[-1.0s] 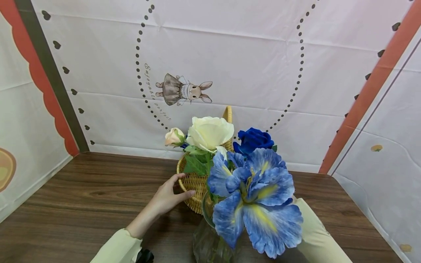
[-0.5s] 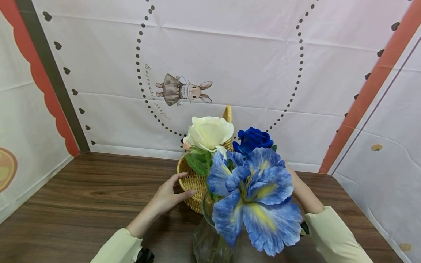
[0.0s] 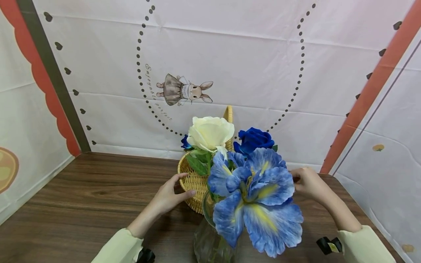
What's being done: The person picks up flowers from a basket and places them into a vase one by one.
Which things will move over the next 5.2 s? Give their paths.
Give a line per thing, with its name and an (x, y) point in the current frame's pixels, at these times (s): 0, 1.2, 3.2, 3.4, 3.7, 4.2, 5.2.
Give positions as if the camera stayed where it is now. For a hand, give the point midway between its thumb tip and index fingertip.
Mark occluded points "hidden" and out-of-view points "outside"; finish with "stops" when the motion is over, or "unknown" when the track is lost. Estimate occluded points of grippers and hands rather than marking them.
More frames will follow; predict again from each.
peach rose: hidden (334, 73) (331, 127) (325, 126) (295, 135) (301, 138) (270, 148)

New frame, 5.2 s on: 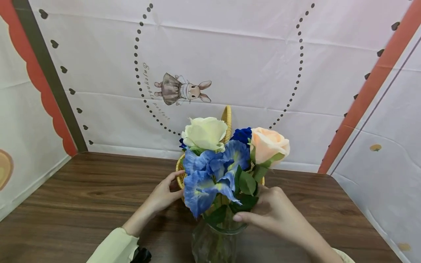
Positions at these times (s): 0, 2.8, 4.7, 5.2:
peach rose: (268, 148) (269, 158) stops
blue rose with teal base: (182, 143) (182, 143) (187, 122) (184, 147)

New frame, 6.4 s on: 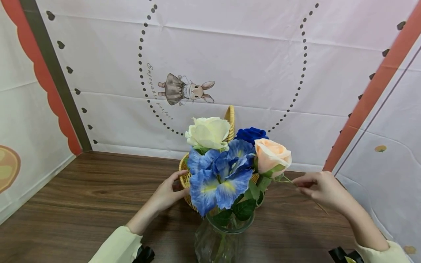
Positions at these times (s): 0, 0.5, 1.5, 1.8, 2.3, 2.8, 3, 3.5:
blue rose with teal base: hidden (298, 117) (363, 31) (316, 33) (261, 89) (266, 178) (268, 223) (264, 220)
right hand: (294, 188) (315, 183) (289, 168) (266, 170) (239, 190) (253, 214) (264, 224) unknown

